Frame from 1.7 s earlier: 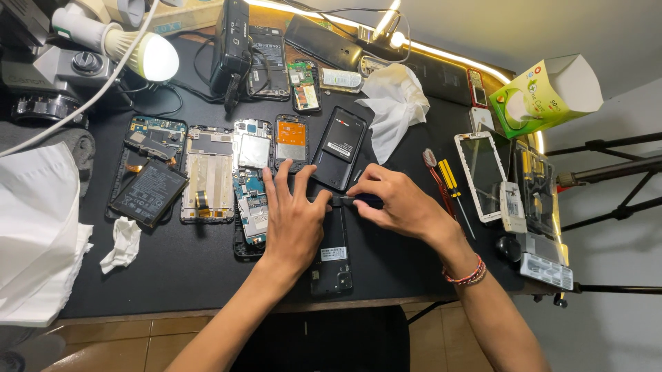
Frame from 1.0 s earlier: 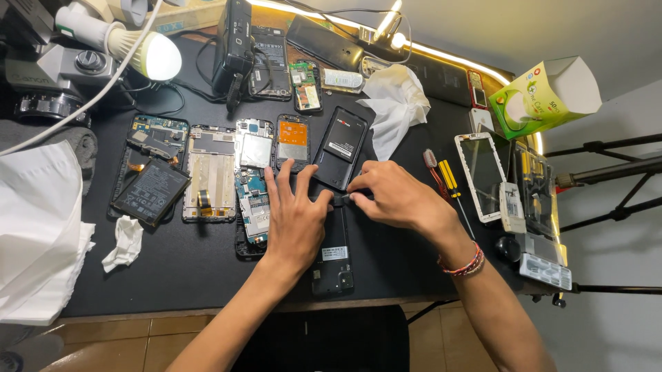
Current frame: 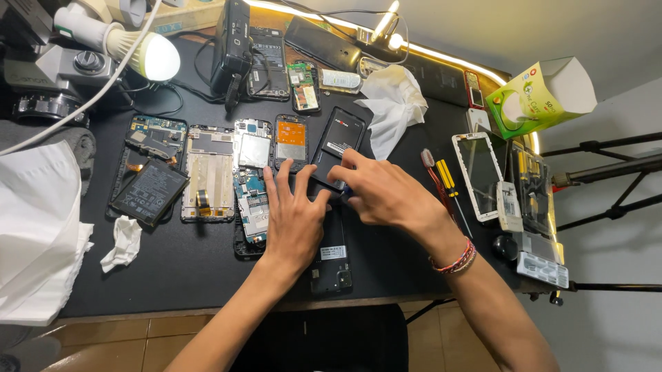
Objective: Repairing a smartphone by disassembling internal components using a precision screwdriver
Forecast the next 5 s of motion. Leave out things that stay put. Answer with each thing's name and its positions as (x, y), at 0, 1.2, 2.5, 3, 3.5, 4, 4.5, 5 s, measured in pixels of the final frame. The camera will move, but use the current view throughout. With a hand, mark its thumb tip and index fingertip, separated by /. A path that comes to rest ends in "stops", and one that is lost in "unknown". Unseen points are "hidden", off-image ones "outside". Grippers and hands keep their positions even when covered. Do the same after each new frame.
blue precision screwdriver: (348, 190) (350, 187) (380, 182) (385, 174) (368, 186) (347, 185) (344, 184) (326, 190)
left hand: (325, 208)/(323, 196) (324, 208)/(323, 197) (347, 198)/(340, 194) (337, 181)/(339, 172) (312, 210)/(311, 199) (310, 209)/(307, 198) stops
right hand: (352, 200)/(338, 180) (350, 189)/(339, 165) (372, 183)/(369, 161) (379, 175)/(382, 155) (356, 190)/(359, 182) (333, 191)/(337, 186) (330, 186)/(339, 184) (322, 194)/(328, 190)

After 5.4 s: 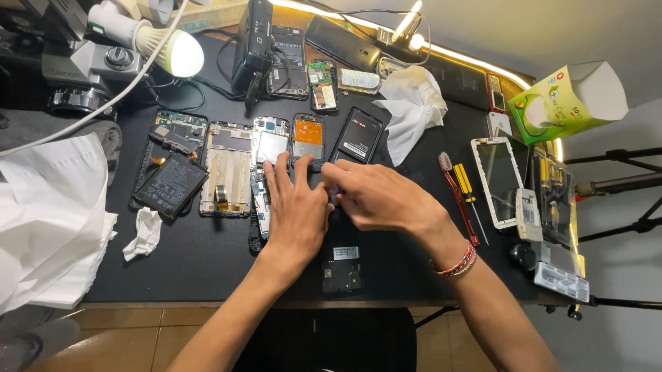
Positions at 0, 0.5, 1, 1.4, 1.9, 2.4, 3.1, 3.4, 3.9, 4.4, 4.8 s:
blue precision screwdriver: (335, 192) (346, 189) (339, 187) (346, 190) stops
left hand: (327, 208)/(324, 194) (326, 208)/(321, 195) (326, 208)/(321, 194) (326, 207)/(321, 194) (338, 201)/(340, 186) (344, 201)/(340, 187) (347, 201)/(337, 195) (339, 199)/(332, 192) (339, 202)/(333, 187) (319, 232)/(299, 181) (320, 233)/(299, 178)
right hand: (335, 199)/(333, 189) (347, 198)/(347, 189) (340, 184)/(345, 175) (343, 201)/(340, 180) (341, 199)/(340, 179) (344, 201)/(343, 183) (348, 195)/(351, 180) (337, 191)/(347, 180) (341, 188)/(347, 183) (347, 187)/(345, 179) (339, 192)/(339, 172)

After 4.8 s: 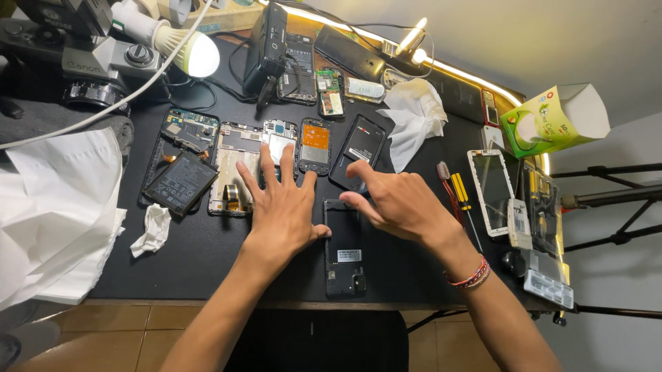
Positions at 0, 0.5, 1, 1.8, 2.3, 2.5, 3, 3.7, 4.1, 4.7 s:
blue precision screwdriver: (360, 190) (356, 190) (355, 190) (354, 196) (360, 196) (370, 192) stops
left hand: (327, 235)/(309, 181) (326, 236)/(308, 184) (325, 234)/(309, 182) (326, 234)/(310, 182) (329, 234)/(311, 190) (330, 222)/(313, 199) (328, 206)/(331, 198) stops
right hand: (350, 195)/(350, 176) (349, 194)/(353, 181) (355, 196)/(354, 182) (361, 204)/(351, 189) (368, 204)/(356, 192) (366, 193)/(364, 187) stops

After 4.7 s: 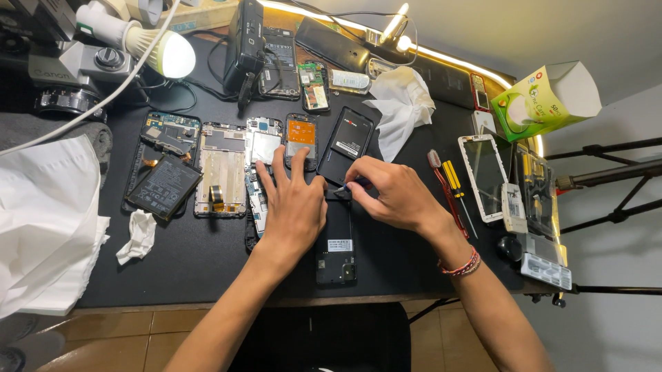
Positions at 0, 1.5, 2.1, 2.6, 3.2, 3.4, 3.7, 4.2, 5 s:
blue precision screwdriver: (356, 184) (354, 184) (351, 189) (348, 181) (371, 188) (378, 194) (378, 196) (380, 195) (374, 195)
left hand: (316, 203)/(318, 191) (315, 203)/(318, 191) (317, 204)/(319, 190) (325, 199)/(325, 194) (332, 193)/(330, 187) (335, 189)/(331, 185) (338, 194)/(334, 181) (345, 186)/(339, 180) (336, 188)/(334, 179)
right hand: (350, 184)/(352, 182) (352, 183)/(353, 181) (347, 193)/(344, 187) (348, 184)/(343, 175) (367, 187)/(364, 183) (370, 194)/(365, 190) stops

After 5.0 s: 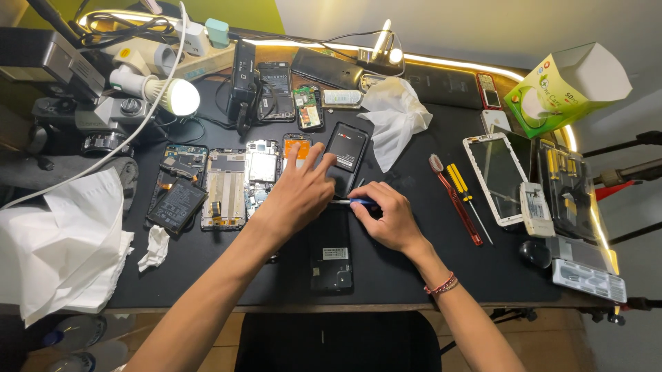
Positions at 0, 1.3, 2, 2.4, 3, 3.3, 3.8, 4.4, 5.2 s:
blue precision screwdriver: (358, 202) (363, 203) (363, 202) (359, 201) (335, 199) (313, 198) (311, 197) (299, 205) (301, 195)
left hand: (324, 197)/(323, 189) (334, 201)/(330, 191) (335, 193)/(332, 182) (319, 184)/(323, 179) (308, 219)/(297, 205) (306, 218)/(289, 198) (304, 218)/(287, 196) (305, 219)/(289, 196) (307, 219)/(292, 199)
right hand: (351, 203)/(350, 198) (352, 204)/(350, 198) (352, 203)/(351, 197) (351, 203)/(350, 196) (326, 202)/(322, 193) (308, 203)/(305, 197) (304, 198)/(310, 197) (307, 204)/(303, 200) (304, 199)/(311, 194)

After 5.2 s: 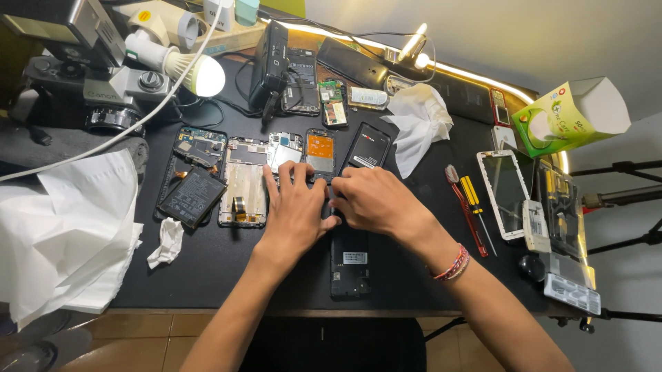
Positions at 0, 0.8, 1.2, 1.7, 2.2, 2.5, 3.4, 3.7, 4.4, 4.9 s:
blue precision screwdriver: (334, 196) (349, 191) (340, 194) (337, 194) (334, 194) (335, 197) (334, 200) (334, 198) (337, 191) (341, 187)
left hand: (333, 221)/(320, 199) (333, 202)/(336, 196) (322, 204)/(330, 195) (321, 215)/(316, 193) (331, 220)/(313, 190) stops
right hand: (337, 201)/(345, 197) (343, 188)/(357, 189) (344, 189)/(352, 186) (333, 198)/(328, 201) (335, 193)/(334, 187) (339, 194)/(325, 182) (336, 199)/(336, 191) (332, 194)/(328, 181) (333, 192)/(326, 170) (322, 184)/(340, 179)

